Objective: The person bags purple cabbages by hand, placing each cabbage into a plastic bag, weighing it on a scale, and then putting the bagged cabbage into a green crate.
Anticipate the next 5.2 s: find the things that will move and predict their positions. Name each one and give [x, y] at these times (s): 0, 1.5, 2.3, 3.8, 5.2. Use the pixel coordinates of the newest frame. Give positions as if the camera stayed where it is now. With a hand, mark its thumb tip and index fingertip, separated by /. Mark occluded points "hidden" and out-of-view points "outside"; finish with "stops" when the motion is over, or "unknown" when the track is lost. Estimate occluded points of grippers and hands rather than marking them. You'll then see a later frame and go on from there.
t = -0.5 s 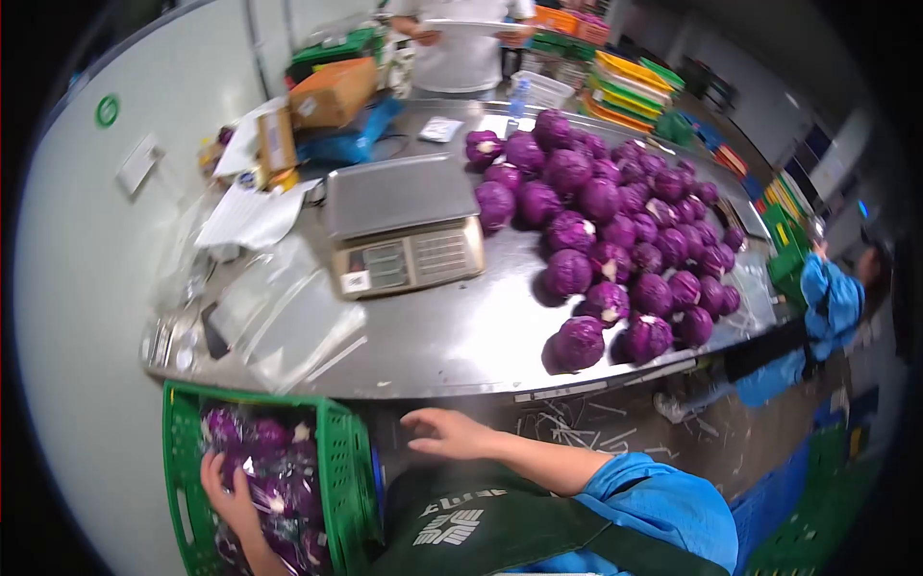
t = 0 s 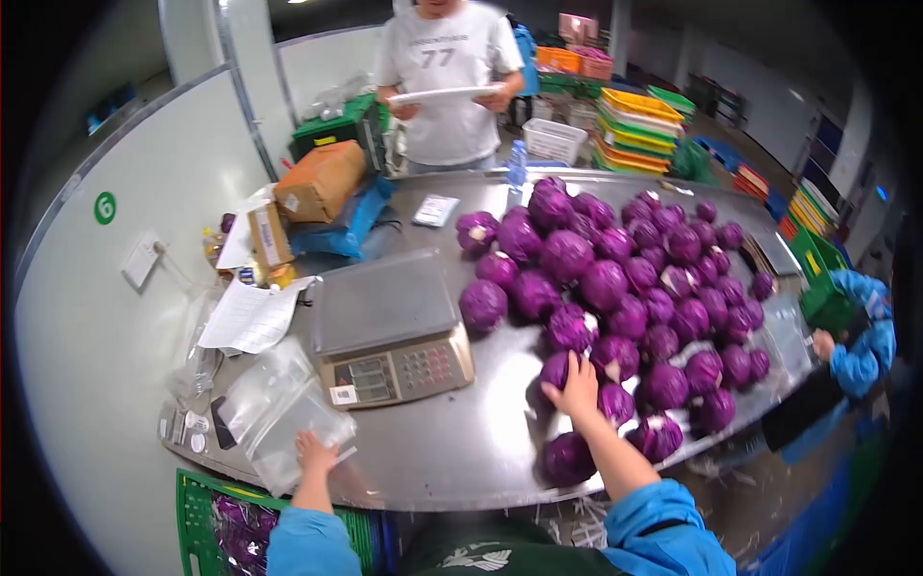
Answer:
purple cabbage: [562, 374] [428, 297] [428, 297] [430, 383] [462, 478]
clear plastic bag: [298, 435] [352, 416] [428, 434] [442, 400] [476, 517]
left hand: [337, 445]/[311, 431] [368, 424]/[346, 398] [392, 395]/[403, 399] [399, 416]/[402, 411] [447, 558]/[441, 547]
right hand: [550, 386]/[573, 354] [398, 405]/[402, 399] [467, 427]/[451, 437] [506, 402]/[504, 393] [531, 561]/[537, 544]

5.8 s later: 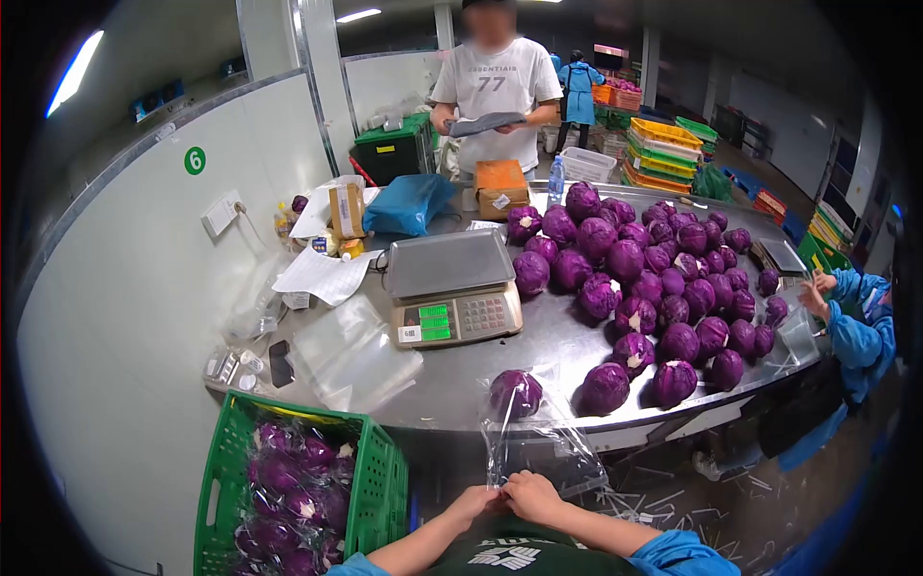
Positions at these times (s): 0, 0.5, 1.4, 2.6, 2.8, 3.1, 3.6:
purple cabbage: [515, 393] [515, 393] [515, 393] [526, 383] [513, 397] [384, 443] [284, 534]
clear plastic bag: [531, 435] [530, 440] [527, 442] [521, 392] [515, 403] [392, 458] [291, 541]
left hand: [498, 491]/[507, 496] [493, 493]/[501, 492] [482, 512]/[489, 507] [509, 365]/[517, 373] [484, 368]/[495, 370] [350, 443]/[356, 427] [251, 536]/[273, 518]
right hand: [506, 502]/[507, 494] [586, 548]/[586, 544] [647, 548]/[645, 543] [540, 384]/[545, 357] [523, 384]/[524, 373] [450, 429]/[417, 409] [353, 515]/[326, 459]

